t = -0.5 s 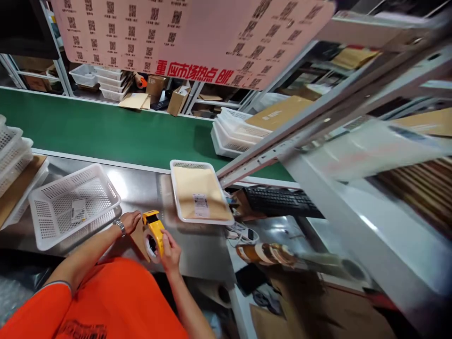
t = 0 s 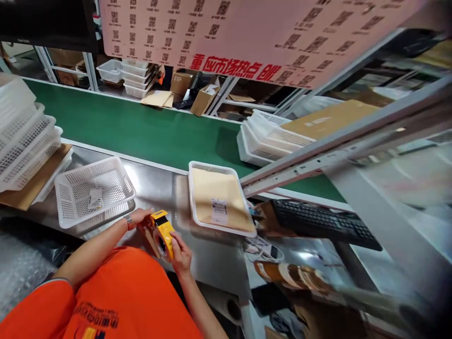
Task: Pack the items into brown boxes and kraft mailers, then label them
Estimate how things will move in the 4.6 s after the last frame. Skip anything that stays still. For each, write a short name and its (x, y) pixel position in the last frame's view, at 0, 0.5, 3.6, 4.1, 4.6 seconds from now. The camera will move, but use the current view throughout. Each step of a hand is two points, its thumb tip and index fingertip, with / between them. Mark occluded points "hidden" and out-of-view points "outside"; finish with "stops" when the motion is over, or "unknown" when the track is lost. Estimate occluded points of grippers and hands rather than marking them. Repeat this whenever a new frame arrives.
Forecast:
yellow tape dispenser: (163, 234) (158, 233) (189, 241) (159, 238) (153, 238)
left hand: (157, 206)/(153, 220) (145, 203)/(141, 209) (142, 227)/(146, 217) unknown
right hand: (173, 237)/(166, 234) (156, 242)/(158, 229) (189, 244)/(190, 234) (167, 229)/(162, 225) (161, 236)/(156, 228)

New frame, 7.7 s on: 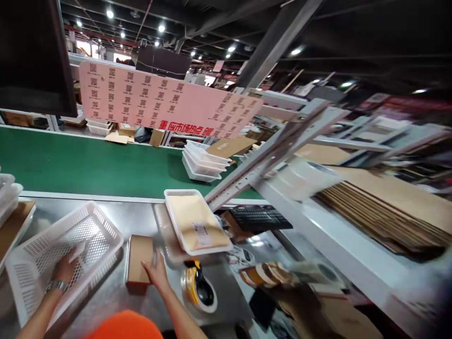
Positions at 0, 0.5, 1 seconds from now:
white shipping label: (78, 250) (136, 282) (133, 265)
left hand: (80, 259)/(82, 250) (128, 281)/(127, 247) (143, 266)/(138, 265)
right hand: (141, 259)/(148, 248) (143, 276)/(146, 275) (148, 277)/(143, 278)

